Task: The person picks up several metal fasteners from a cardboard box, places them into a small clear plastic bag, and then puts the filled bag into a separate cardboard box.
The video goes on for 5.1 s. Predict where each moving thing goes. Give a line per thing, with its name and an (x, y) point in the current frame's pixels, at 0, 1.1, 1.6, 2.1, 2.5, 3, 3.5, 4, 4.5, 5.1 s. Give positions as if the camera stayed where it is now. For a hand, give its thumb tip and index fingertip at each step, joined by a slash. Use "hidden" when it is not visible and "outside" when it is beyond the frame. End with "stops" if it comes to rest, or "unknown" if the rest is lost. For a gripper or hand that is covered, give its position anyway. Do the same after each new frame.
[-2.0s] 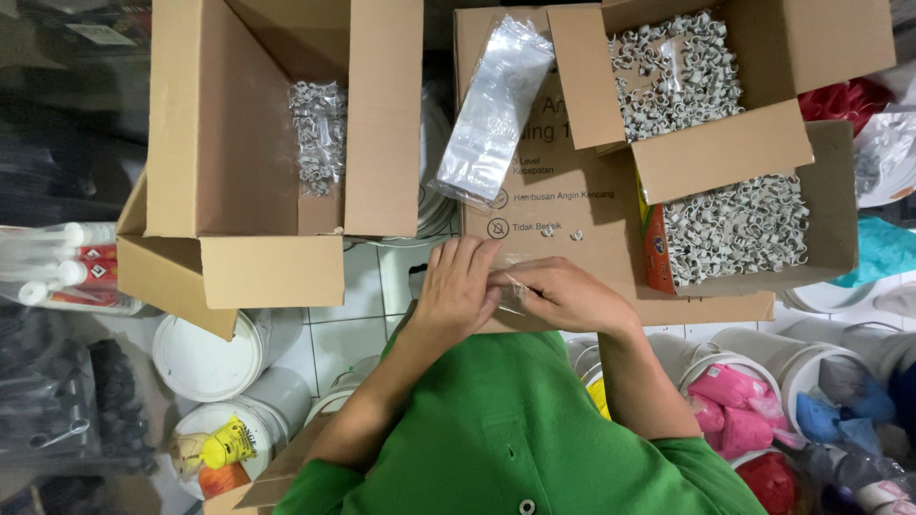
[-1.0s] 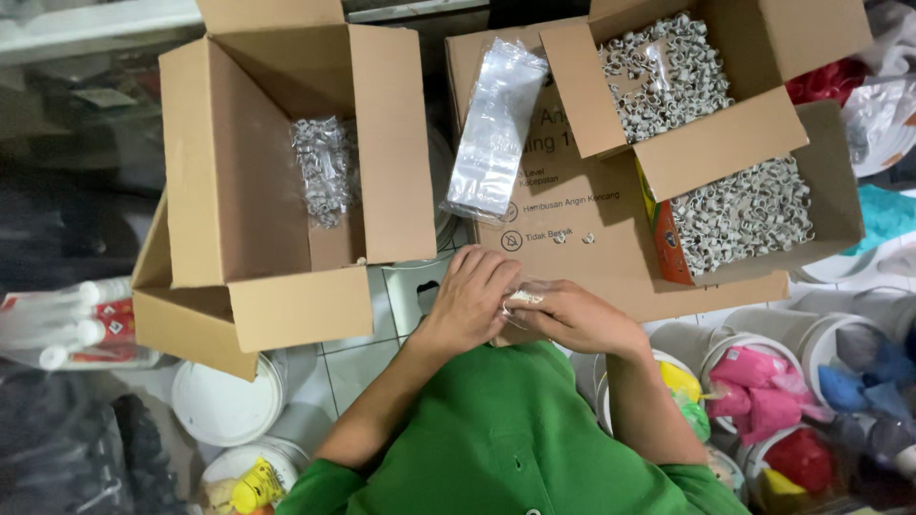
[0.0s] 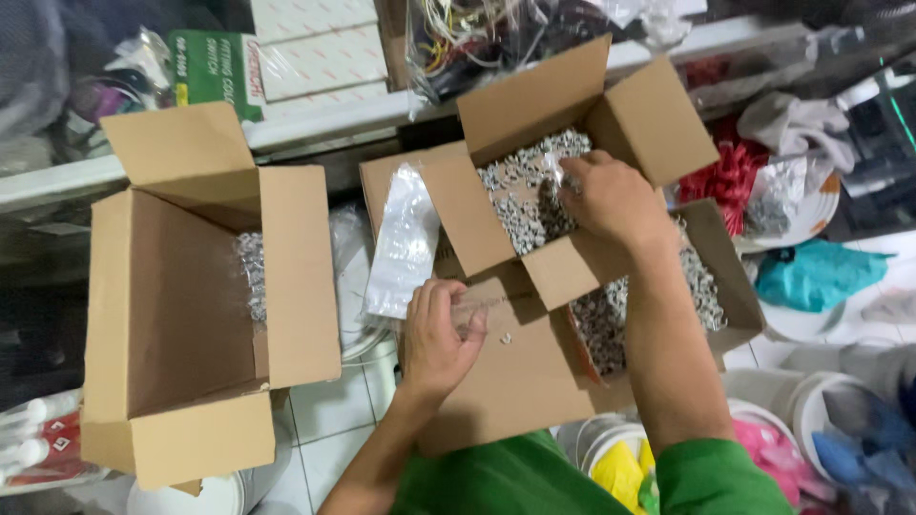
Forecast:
small clear plastic bag: (472, 315) (478, 288) (477, 289) (474, 292) (472, 294) (469, 301) (465, 307) (439, 335) (442, 346) (446, 350)
handful of grey fastener clips: hidden hidden hidden hidden hidden (532, 155) (559, 161) (506, 316) (496, 284) (498, 283)
left hand: (482, 314)/(461, 290) (486, 294)/(468, 274) (485, 297)/(466, 279) (483, 301)/(465, 281) (482, 305)/(464, 286) (480, 309)/(461, 289) (475, 312)/(456, 294) (445, 342)/(429, 316) (449, 353)/(437, 330) (453, 356)/(440, 333)
right hand: (560, 194)/(562, 162) (520, 226)/(517, 163) (521, 206)/(513, 160) (513, 205)/(506, 161) (518, 170)/(511, 156) (518, 154)/(523, 149) (548, 121)/(544, 130) (491, 295)/(485, 302) (483, 294)/(483, 269) (512, 301)/(511, 276)

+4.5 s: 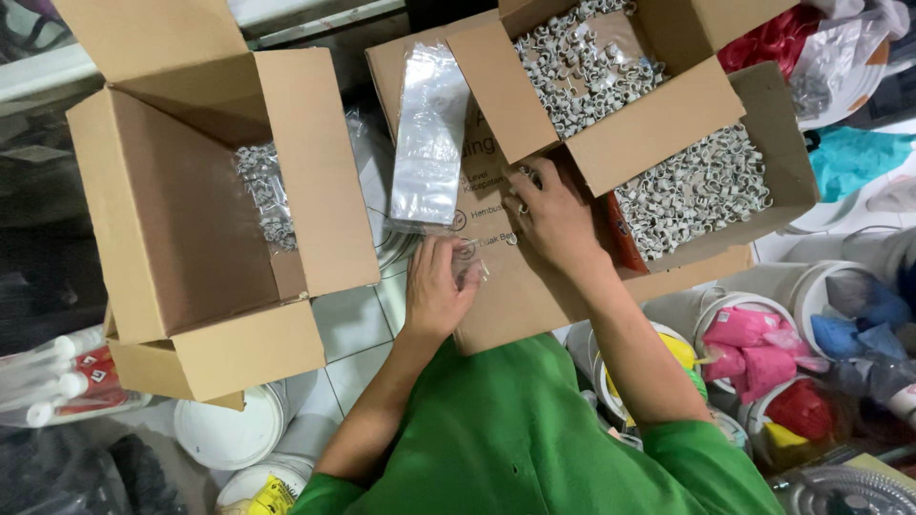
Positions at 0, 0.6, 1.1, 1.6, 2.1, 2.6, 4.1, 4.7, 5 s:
small clear plastic bag: (468, 260) (472, 264) (475, 268) (477, 267) (479, 268) (480, 266) (496, 267) stops
left hand: (476, 267)/(461, 243) (479, 270)/(465, 246) (482, 270)/(467, 244) (483, 270)/(468, 245) (485, 269)/(469, 245) (486, 267)/(471, 245) (493, 274)/(479, 242) stops
right hand: (509, 202)/(508, 174) (541, 207)/(541, 179) (546, 242)/(557, 213) (546, 231)/(553, 212) (554, 232)/(554, 219) (554, 237)/(550, 224) (514, 262)/(527, 245) (514, 268)/(519, 256) (511, 275)/(509, 261)

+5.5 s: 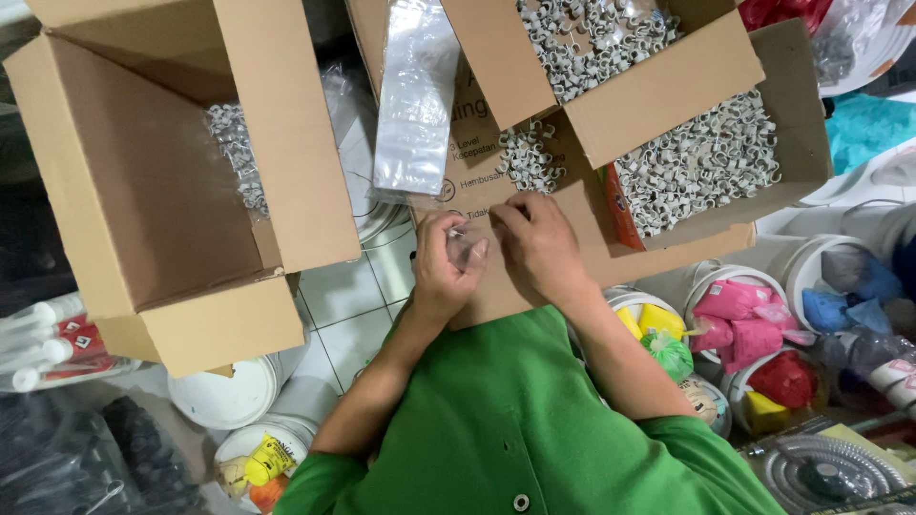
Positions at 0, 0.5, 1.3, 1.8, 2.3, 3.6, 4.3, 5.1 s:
small clear plastic bag: (462, 248) (472, 248) (483, 245) (481, 248) (461, 248) (470, 243) stops
right hand: (498, 225)/(496, 210) (527, 213)/(529, 203) (527, 228)/(524, 218) (501, 250)/(497, 232) (539, 210)/(550, 182) (541, 191)/(547, 182) (566, 196)/(563, 195) (562, 193)/(561, 179)

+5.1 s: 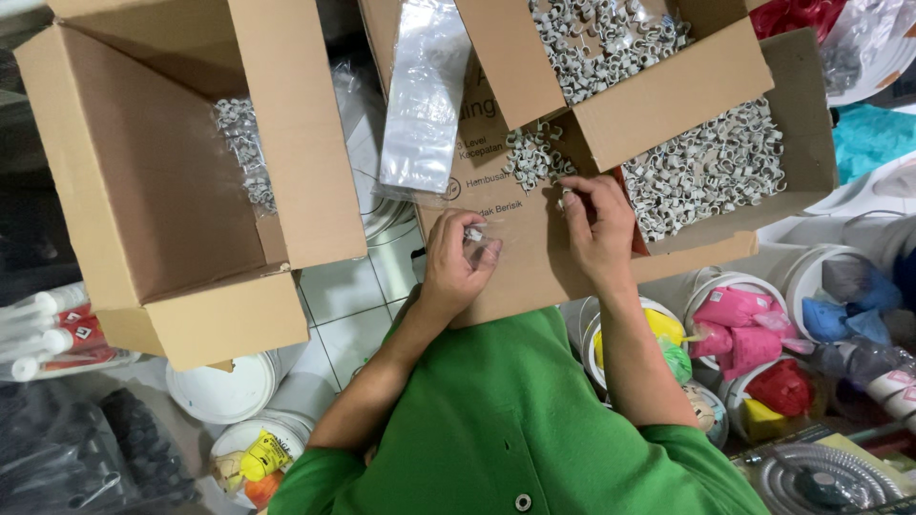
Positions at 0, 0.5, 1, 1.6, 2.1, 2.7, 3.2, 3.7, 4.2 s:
small clear plastic bag: (478, 239) (491, 246) (472, 247) (473, 246) (474, 245) (474, 243) (476, 240) (482, 241) (465, 254)
left hand: (497, 243)/(479, 220) (501, 246)/(482, 220) (490, 255)/(472, 228) (494, 249)/(474, 225) (494, 248)/(474, 224) (493, 248)/(474, 223) (493, 245)/(475, 221) (493, 246)/(476, 220) (485, 251)/(462, 228)
right hand: (570, 195)/(570, 181) (517, 238)/(521, 221) (561, 199)/(563, 177) (527, 190)/(534, 173) (540, 197)/(543, 182) (551, 193)/(554, 175) (553, 206)/(554, 192) (513, 242)/(504, 221) (530, 206)/(537, 176)

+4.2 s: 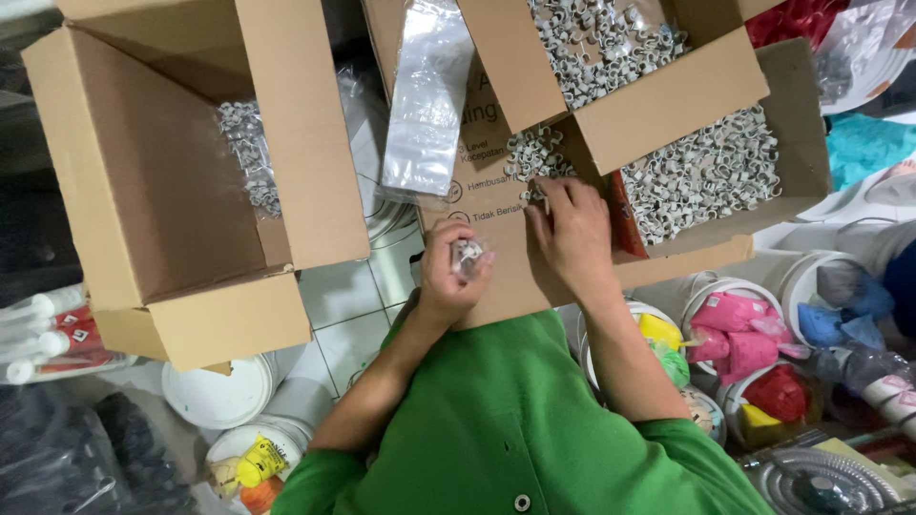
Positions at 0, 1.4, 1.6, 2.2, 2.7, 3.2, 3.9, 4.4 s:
small clear plastic bag: (469, 256) (485, 242) (488, 242) (467, 259) (472, 254) (482, 246) (480, 243) (488, 239)
left hand: (488, 254)/(467, 231) (501, 250)/(482, 220) (499, 251)/(482, 219) (492, 264)/(473, 237) (494, 255)/(477, 228) (498, 246)/(482, 220) stops
right hand: (534, 211)/(541, 181) (533, 239)/(525, 224) (519, 244)/(511, 223) (534, 205)/(534, 176) (528, 193)/(532, 184) (537, 189)/(541, 179) (531, 194)/(538, 182) (530, 228)/(534, 215)

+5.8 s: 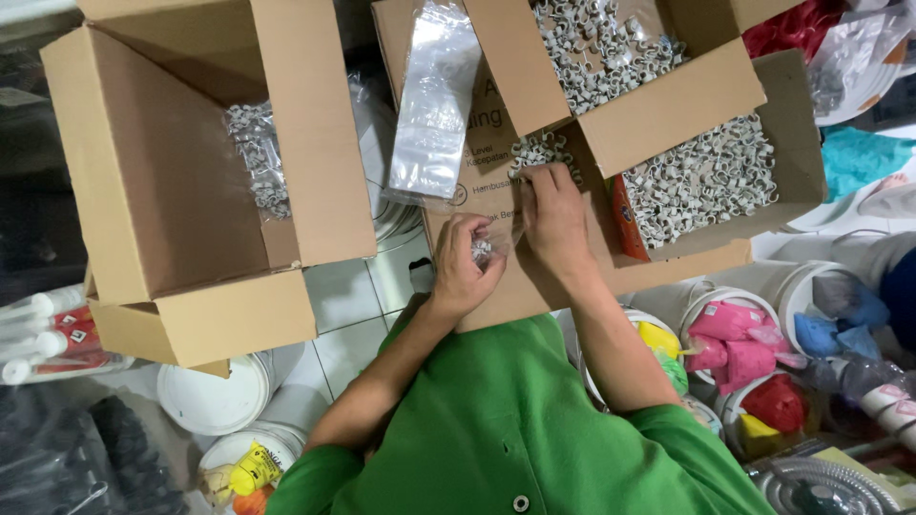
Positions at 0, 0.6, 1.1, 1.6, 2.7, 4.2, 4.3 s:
right hand: (525, 185)/(522, 171) (541, 210)/(546, 202) (521, 253)/(519, 247) (507, 255)/(501, 240) (547, 182)/(545, 165) (537, 197)/(540, 190) (538, 197)/(541, 189)

